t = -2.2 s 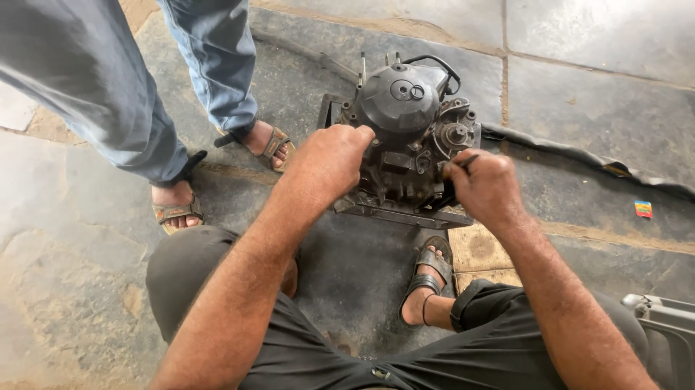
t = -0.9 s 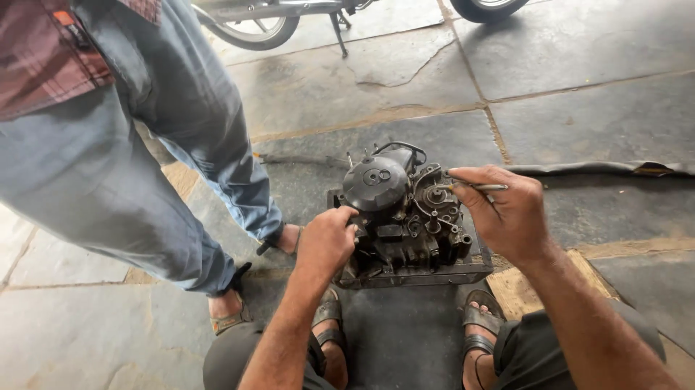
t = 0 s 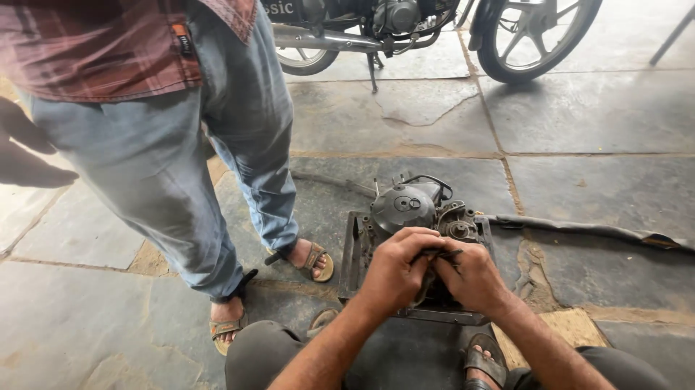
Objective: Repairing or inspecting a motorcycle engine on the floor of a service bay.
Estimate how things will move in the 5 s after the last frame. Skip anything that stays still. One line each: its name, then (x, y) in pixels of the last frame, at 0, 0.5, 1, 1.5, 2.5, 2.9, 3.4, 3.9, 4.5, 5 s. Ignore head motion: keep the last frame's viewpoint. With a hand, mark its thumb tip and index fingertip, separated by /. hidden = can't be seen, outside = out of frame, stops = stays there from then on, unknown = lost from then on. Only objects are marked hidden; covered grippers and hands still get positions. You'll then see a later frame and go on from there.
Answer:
thin paintbrush with yellow band: (443, 253) (444, 256) (510, 218) (529, 237) (474, 236) (553, 197) (476, 221) (548, 200) (517, 204) (473, 213)
dirty grey rag: (424, 282) (404, 286) (407, 279) (409, 275) (429, 278) (401, 270) (420, 274) (409, 285) (378, 254) (377, 270)
left hand: (431, 254)/(441, 240) (430, 244)/(433, 225) (412, 233)/(413, 212) (413, 229)/(413, 208) (446, 258)/(445, 227) (410, 229)/(403, 198) (427, 245)/(412, 208) (419, 267)/(413, 248) (368, 230)/(367, 205) (378, 243)/(369, 223)
right hand: (437, 259)/(429, 248) (437, 260)/(425, 248) (508, 213)/(500, 208) (515, 227)/(519, 205) (471, 231)/(461, 225) (569, 183)/(556, 185) (481, 208)/(471, 208) (556, 187)/(546, 187) (514, 196)/(506, 193) (472, 210)/(465, 207)

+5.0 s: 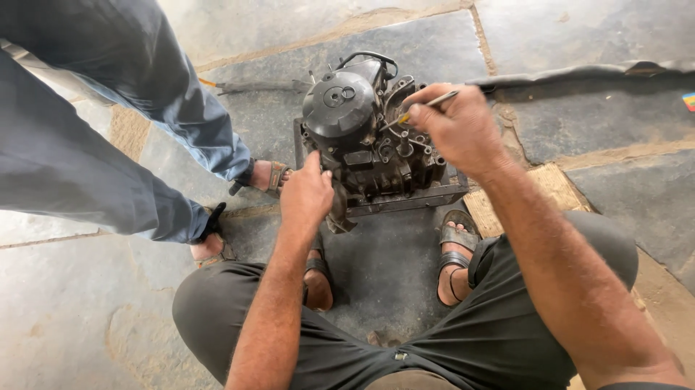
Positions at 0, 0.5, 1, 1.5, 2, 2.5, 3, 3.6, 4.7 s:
thin paintbrush with yellow band: (418, 112) (398, 120) (394, 118) (390, 120) (431, 91) (377, 154) (352, 175) (345, 171) (337, 182)
dirty grey rag: (336, 200) (338, 207) (338, 208) (336, 207) (316, 202) (284, 207) (263, 188) (262, 173) (256, 171)
left hand: (328, 172)/(314, 151) (332, 176)/(316, 152) (332, 177)/(315, 151) (329, 180)/(312, 153) (302, 166)/(295, 149) (268, 187)/(257, 169) (257, 182)/(249, 167) stops
right hand: (416, 109)/(408, 107) (395, 118)/(389, 117) (387, 120)/(382, 117) (390, 120)/(385, 118) (431, 84)/(424, 85) (362, 164)/(366, 157) (355, 181)/(348, 172) (348, 174)/(341, 169) (336, 182)/(337, 178)

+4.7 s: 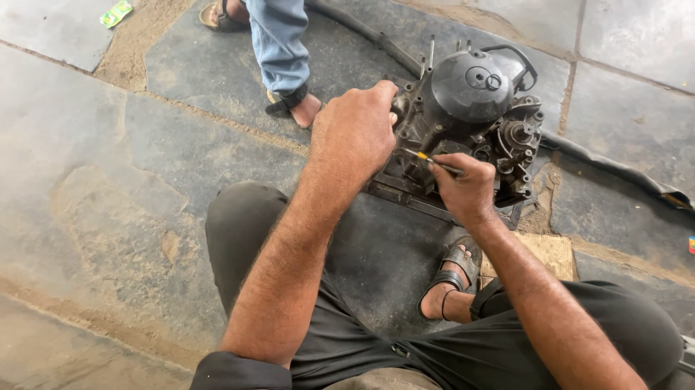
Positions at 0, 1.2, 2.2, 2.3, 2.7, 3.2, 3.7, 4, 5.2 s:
thin paintbrush with yellow band: (433, 161) (437, 166) (446, 163) (445, 160) (443, 163) (433, 161) (436, 164) (432, 169) (375, 214)
dirty grey rag: (397, 108) (400, 109) (406, 109) (409, 103) (408, 115) (399, 138) (395, 140) (395, 141) (404, 134)
left hand: (394, 114)/(388, 98) (397, 112)/(391, 96) (403, 113)/(397, 93) (407, 113)/(400, 94) (403, 121)/(399, 99) (405, 128)/(400, 104) (399, 134)/(395, 112) (402, 109)/(399, 95) (387, 106)/(389, 94)
right hand: (434, 161)/(435, 157) (433, 164)/(438, 160) (440, 163)/(445, 160) (438, 163)/(443, 160) (440, 162)/(444, 159) (430, 170)/(431, 163) (427, 170)/(430, 164) (429, 172)/(431, 178) (370, 214)/(372, 223)

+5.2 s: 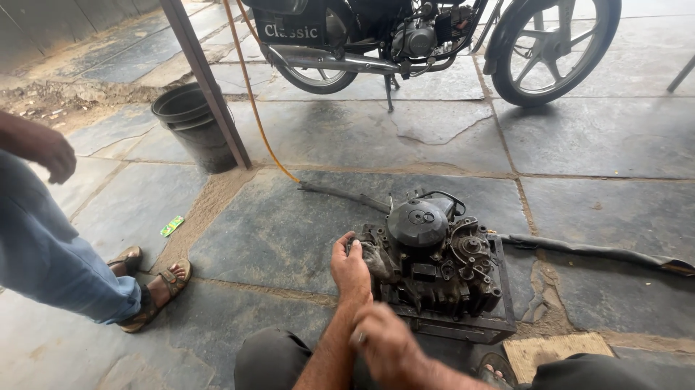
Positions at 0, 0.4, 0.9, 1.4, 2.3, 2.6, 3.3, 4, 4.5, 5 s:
thin paintbrush with yellow band: (359, 336) (352, 347) (364, 324) (347, 377) (478, 261) (533, 236) (506, 244) (510, 240) (501, 248) (486, 247)
dirty grey rag: (375, 261) (376, 264) (375, 264) (370, 260) (340, 262) (325, 237) (361, 248) (362, 254) (369, 235) (374, 243)
left hand: (355, 244)/(356, 234) (357, 243)/(356, 236) (356, 247)/(352, 238) (356, 245)/(352, 236) (322, 236)/(317, 223) (309, 222)/(303, 203) (338, 220)/(328, 203) (340, 220)/(330, 206) (364, 208)/(362, 188) (365, 212)/(362, 188)
right hand: (356, 337)/(359, 344) (347, 350)/(352, 349) (356, 324)/(365, 334) (352, 371)/(354, 376) (467, 252)/(457, 256) (520, 227)/(524, 240) (494, 240)/(493, 244) (498, 240)/(496, 247) (487, 251)/(485, 250) (473, 248)/(471, 251)

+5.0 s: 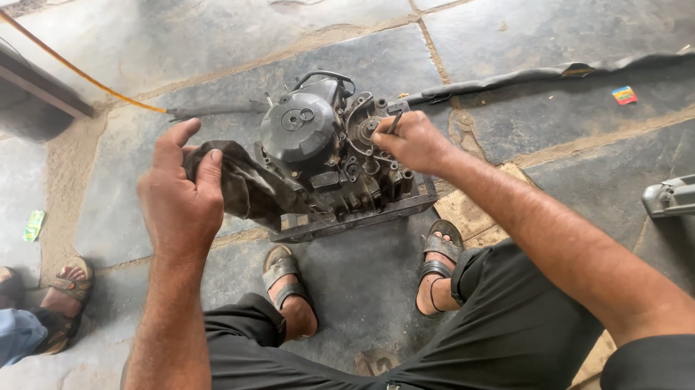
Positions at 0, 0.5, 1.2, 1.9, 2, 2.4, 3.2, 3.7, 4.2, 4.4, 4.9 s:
thin paintbrush with yellow band: (391, 128) (384, 117) (372, 110) (373, 120) (368, 110) (373, 114) (365, 102) (356, 115) (363, 118) (368, 118) (359, 134)
dirty grey rag: (244, 184) (234, 183) (238, 184) (267, 165) (271, 177) (280, 184) hidden hidden hidden hidden hidden
left hand: (214, 152)/(192, 123) (200, 154)/(179, 130) (202, 154)/(183, 132) (257, 124)/(251, 102) (271, 138)/(267, 117) (291, 150)/(278, 124) (297, 203)/(276, 120) (303, 200)/(281, 121) (303, 206)/(276, 130) stops
right hand: (377, 134)/(377, 138) (367, 128)/(365, 134) (364, 132)/(367, 141) (356, 131)/(359, 142) (357, 130)/(365, 142) (357, 118)/(360, 130) (355, 116)/(357, 125) (350, 142)/(356, 155) (351, 128)/(353, 140) (363, 139)/(370, 152) (352, 149)/(350, 157)

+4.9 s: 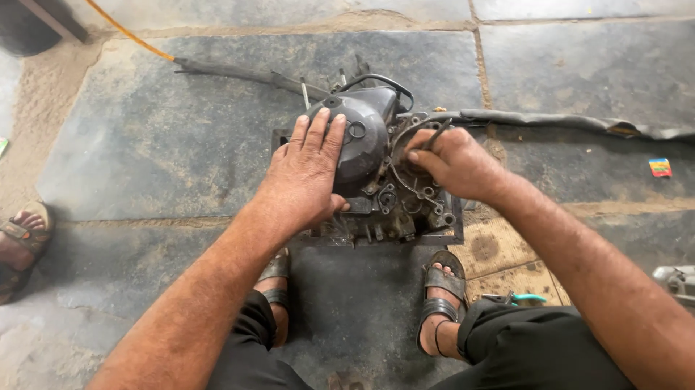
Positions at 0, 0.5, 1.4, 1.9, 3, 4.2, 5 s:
thin paintbrush with yellow band: (428, 143) (435, 126) (461, 111) (439, 138) (445, 114) (426, 110) (435, 88)
right hand: (416, 158)/(409, 164) (423, 146)/(424, 157) (446, 121)/(441, 132) (428, 144)/(422, 140) (433, 118)/(427, 121) (423, 114)/(418, 115) (427, 92)/(426, 98)

